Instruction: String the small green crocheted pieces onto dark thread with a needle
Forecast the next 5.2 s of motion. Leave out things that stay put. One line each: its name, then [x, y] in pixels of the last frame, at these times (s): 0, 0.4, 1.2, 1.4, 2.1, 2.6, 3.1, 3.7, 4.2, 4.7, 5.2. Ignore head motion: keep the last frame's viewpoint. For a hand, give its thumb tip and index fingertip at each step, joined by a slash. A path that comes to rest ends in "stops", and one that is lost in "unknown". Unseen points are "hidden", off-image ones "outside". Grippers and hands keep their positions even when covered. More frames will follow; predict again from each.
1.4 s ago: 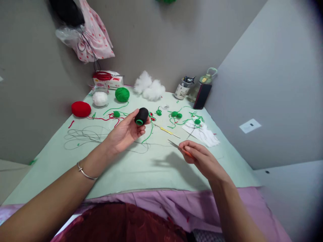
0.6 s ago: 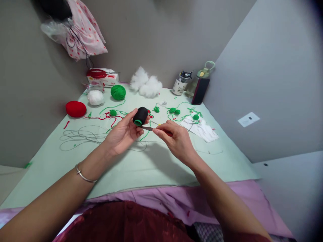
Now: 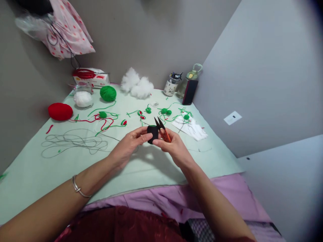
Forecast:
black thread spool: [152, 134] [213, 129] [207, 129] stops
orange thread snips: [165, 132] [219, 129] [212, 145] [213, 137] [132, 142] [155, 122] [157, 122] [154, 124] [156, 123] [168, 131] [178, 138]
left hand: [153, 133]/[156, 130] [140, 126]/[145, 128] [138, 129]/[145, 128] [142, 139]/[150, 130] [129, 119]/[142, 125] [142, 128]/[147, 133] [146, 134]/[146, 136] [139, 130]/[142, 124] [137, 129]/[137, 131] [141, 131]/[140, 135] [141, 131]/[140, 136]
right hand: [152, 139]/[161, 139] [210, 132]/[216, 134] [210, 149]/[209, 151] [201, 139]/[201, 142] [135, 139]/[131, 138] [141, 128]/[147, 125] [143, 126]/[148, 124] [141, 129]/[146, 127] [150, 124]/[151, 127] [161, 130]/[158, 126] [142, 134]/[144, 135]

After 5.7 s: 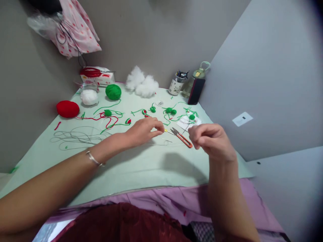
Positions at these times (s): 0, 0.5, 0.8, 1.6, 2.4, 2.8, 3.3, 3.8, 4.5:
sewing needle: [169, 141] [162, 123] [159, 114] [156, 123] [157, 121] [158, 120] [150, 125] stops
left hand: [162, 132]/[163, 134] [171, 138]/[173, 140] [160, 117]/[158, 121] [156, 123]/[156, 125] [155, 123]/[157, 133] [148, 118]/[149, 123] [148, 127]/[156, 127] [148, 128]/[155, 125] [147, 129]/[155, 121]
right hand: [194, 138]/[193, 142] [194, 128]/[192, 131] [180, 112]/[179, 116] [165, 115]/[164, 118] [157, 124]/[157, 127] [157, 124]/[157, 127] [151, 127]/[147, 128] stops

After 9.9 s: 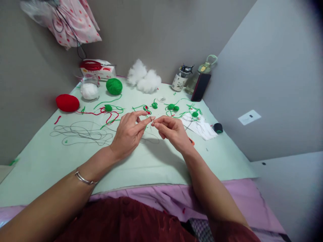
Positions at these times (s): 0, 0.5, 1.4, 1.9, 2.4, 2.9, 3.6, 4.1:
length of dark thread: [82, 133] [81, 133] [122, 119] [131, 122] [145, 121] [153, 113] [162, 95] [184, 88]
sewing needle: [152, 120] [150, 121] [173, 107] [185, 102] [187, 88] hidden hidden outside
left hand: [143, 125]/[155, 120] [148, 122]/[146, 121] [81, 84]/[76, 92] [94, 89]/[89, 96] [139, 151]/[137, 157] [178, 196]/[176, 198] [143, 105]/[140, 103] [85, 99]/[82, 98]
right hand: [154, 123]/[152, 126] [152, 125]/[151, 128] [174, 111]/[174, 114] [186, 105]/[186, 108] [194, 88]/[193, 92] [183, 72]/[186, 78] [203, 49]/[205, 61] outside

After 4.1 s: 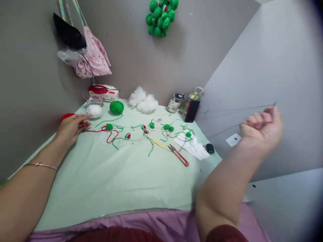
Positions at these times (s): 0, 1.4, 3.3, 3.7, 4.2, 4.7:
length of dark thread: [177, 116] [178, 120] [178, 161] [179, 116] [175, 120] [168, 161]
sewing needle: [276, 104] [265, 98] hidden hidden hidden hidden
left hand: [91, 119]/[88, 117] [98, 133]/[96, 130] [138, 154]/[144, 145] [121, 126]/[122, 131] [92, 125]/[94, 127] [125, 122]/[124, 125]
right hand: [275, 109]/[273, 112] [269, 99]/[268, 110] [230, 92]/[239, 95] [258, 96]/[264, 101] [269, 116]/[268, 119] [152, 104]/[157, 108]

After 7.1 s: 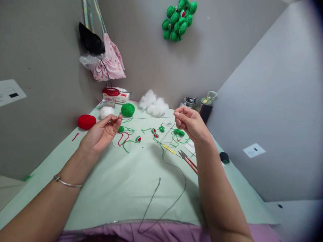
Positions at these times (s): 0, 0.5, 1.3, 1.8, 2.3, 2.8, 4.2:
length of dark thread: [164, 145] [170, 147] [189, 157] [187, 162] [185, 163] [171, 161] [184, 173]
sewing needle: [175, 114] [181, 112] [201, 104] hidden hidden hidden hidden
left hand: [112, 117]/[111, 115] [131, 132]/[131, 133] [130, 110]/[129, 111] [146, 126]/[145, 134] [142, 122]/[140, 125] [116, 119]/[116, 122] [155, 146]/[154, 149]
right hand: [173, 112]/[177, 115] [180, 110]/[183, 112] [202, 105]/[204, 106] [237, 97]/[235, 103] [171, 109]/[175, 114] [189, 107]/[196, 110] [165, 142]/[166, 146]

